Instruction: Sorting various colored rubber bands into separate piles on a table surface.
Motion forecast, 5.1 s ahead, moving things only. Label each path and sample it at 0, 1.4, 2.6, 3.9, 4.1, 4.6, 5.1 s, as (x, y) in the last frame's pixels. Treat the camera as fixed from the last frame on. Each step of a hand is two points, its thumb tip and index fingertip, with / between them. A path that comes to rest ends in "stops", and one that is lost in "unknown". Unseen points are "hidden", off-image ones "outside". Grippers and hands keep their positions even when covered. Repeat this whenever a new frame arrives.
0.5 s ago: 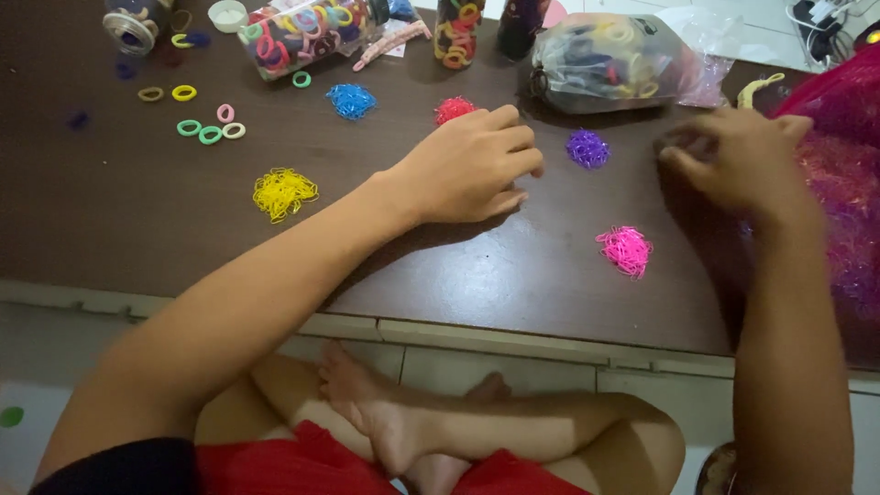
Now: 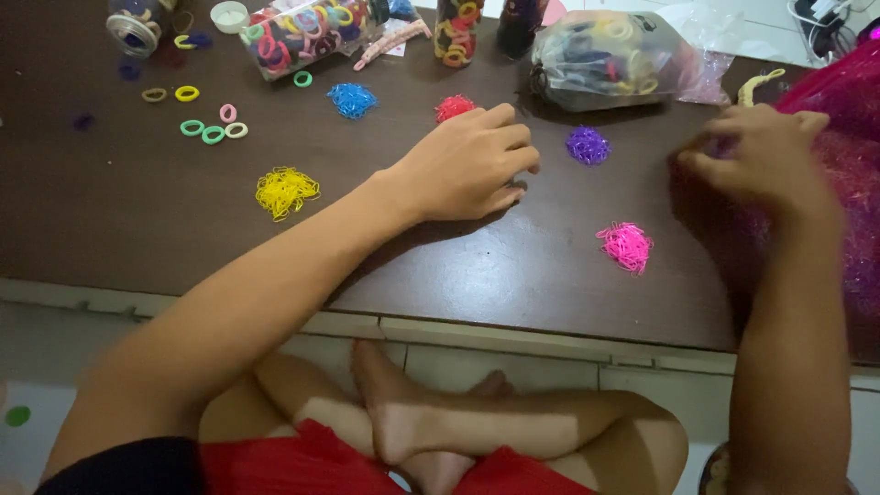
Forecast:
left hand: (521, 186)/(528, 165) (523, 184)/(532, 159) (522, 189)/(520, 174) (545, 168)/(555, 148) (555, 164)/(552, 155) (551, 157)/(561, 154) (522, 123)/(533, 116)
right hand: (685, 156)/(696, 149) (634, 109)/(641, 119) (691, 175)/(689, 158) (571, 151)/(577, 149) (576, 149)/(577, 150) (579, 152)/(588, 158) (587, 144)/(592, 142)

